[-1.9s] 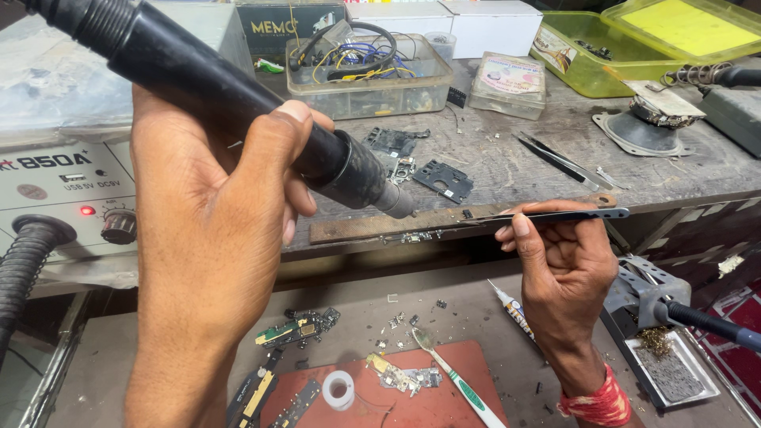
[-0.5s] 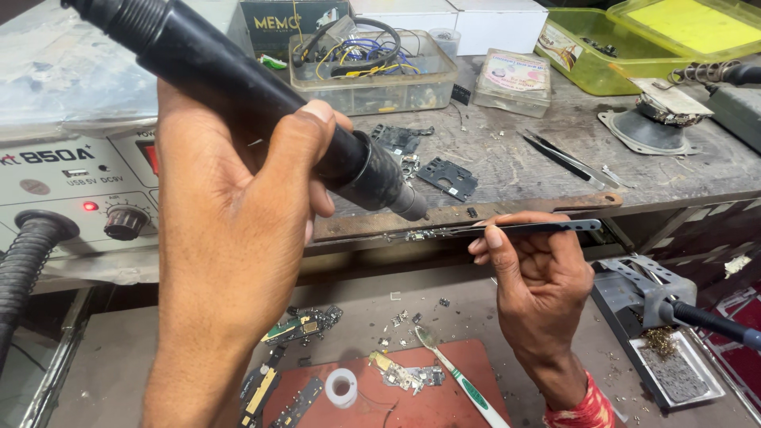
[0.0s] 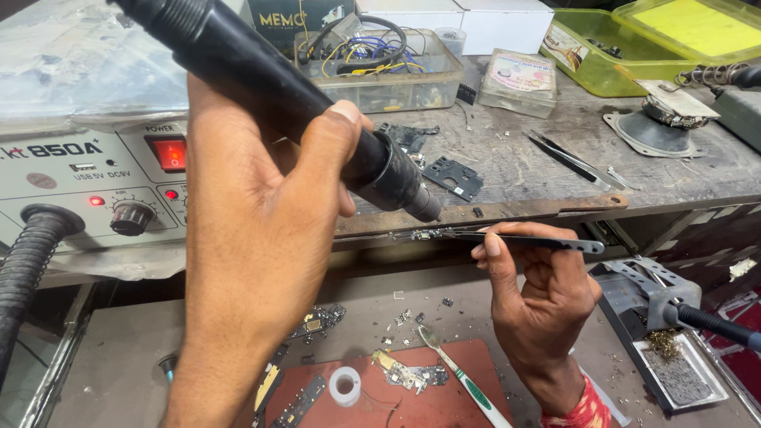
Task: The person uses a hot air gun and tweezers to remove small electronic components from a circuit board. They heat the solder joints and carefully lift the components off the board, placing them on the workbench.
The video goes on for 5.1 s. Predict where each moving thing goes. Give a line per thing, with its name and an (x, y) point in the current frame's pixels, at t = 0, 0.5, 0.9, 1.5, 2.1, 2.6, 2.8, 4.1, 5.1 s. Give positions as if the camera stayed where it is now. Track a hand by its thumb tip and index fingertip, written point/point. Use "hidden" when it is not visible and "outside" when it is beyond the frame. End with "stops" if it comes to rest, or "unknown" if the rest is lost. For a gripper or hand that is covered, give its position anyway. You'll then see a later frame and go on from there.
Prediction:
black hot air gun: (291, 97) (319, 102) (322, 103) (314, 102) (320, 105) (322, 105) (321, 106) (316, 103) (318, 99)
metal tweezers with perforated handle: (526, 240) (520, 248) (514, 247) (515, 250) (515, 249) (513, 249) (512, 249) (500, 259) (524, 244)
left hand: (343, 108)/(303, 75) (371, 111)/(306, 56) (379, 102)/(320, 75) (362, 89)/(313, 56) (358, 83)/(326, 65) (365, 84)/(330, 65) (365, 86)/(329, 70) stops
right hand: (493, 238)/(507, 229) (487, 243)/(506, 230) (482, 243)/(500, 229) (481, 244)/(499, 229) (483, 240)/(501, 225) (479, 242)/(497, 226) (480, 242)/(497, 227) (468, 251)/(489, 237) (491, 237)/(508, 226)

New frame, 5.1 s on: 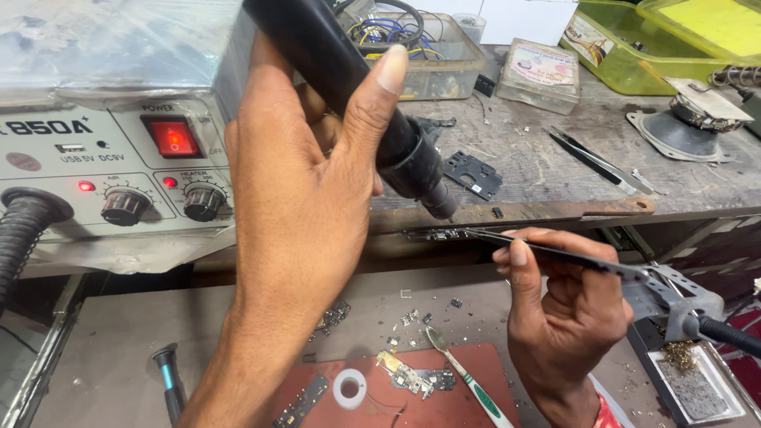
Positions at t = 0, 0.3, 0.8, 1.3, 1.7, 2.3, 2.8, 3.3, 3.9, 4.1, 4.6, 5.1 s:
black hot air gun: (347, 83) (307, 74) (278, 88) (264, 87) (267, 89) (274, 90) stops
metal tweezers with perforated handle: (555, 253) (567, 241) (565, 236) (561, 235) (557, 234) (555, 236) (553, 235) (553, 235) (555, 236) stops
left hand: (398, 69)/(354, 50) (344, 52)/(310, 38) (267, 48)/(243, 43) (255, 41)/(221, 28) (259, 45)/(234, 33) (269, 45)/(240, 26) (269, 45)/(237, 23) (269, 41)/(240, 27) (272, 38)/(247, 35) (272, 40)/(244, 28) stops
right hand: (519, 244)/(538, 233) (534, 235)/(550, 223) (535, 234)/(545, 221) (530, 235)/(540, 224) (524, 238)/(536, 222) stops

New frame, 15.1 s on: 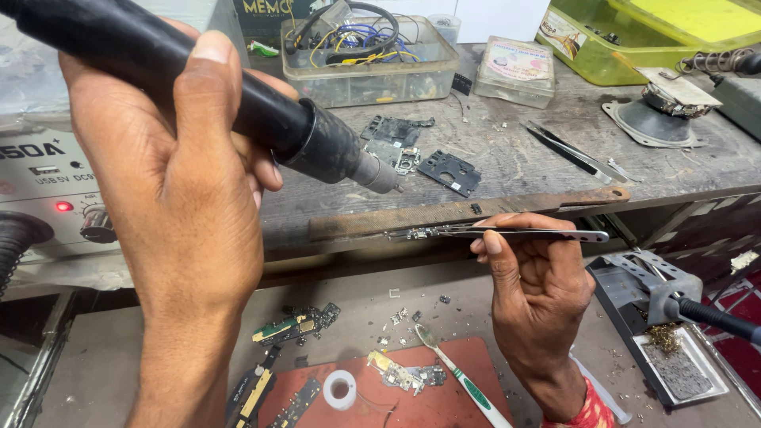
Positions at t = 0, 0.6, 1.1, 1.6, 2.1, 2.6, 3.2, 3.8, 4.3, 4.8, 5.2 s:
black hot air gun: (227, 97) (222, 97) (214, 92) (212, 92) (217, 93) (221, 99) stops
left hand: (211, 51)/(184, 39) (205, 49)/(178, 37) (198, 44)/(168, 33) (194, 46)/(165, 36) (201, 49)/(176, 41) (205, 48)/(184, 46) (210, 47)/(186, 49) (205, 51)/(182, 48) (208, 54)/(181, 43) stops

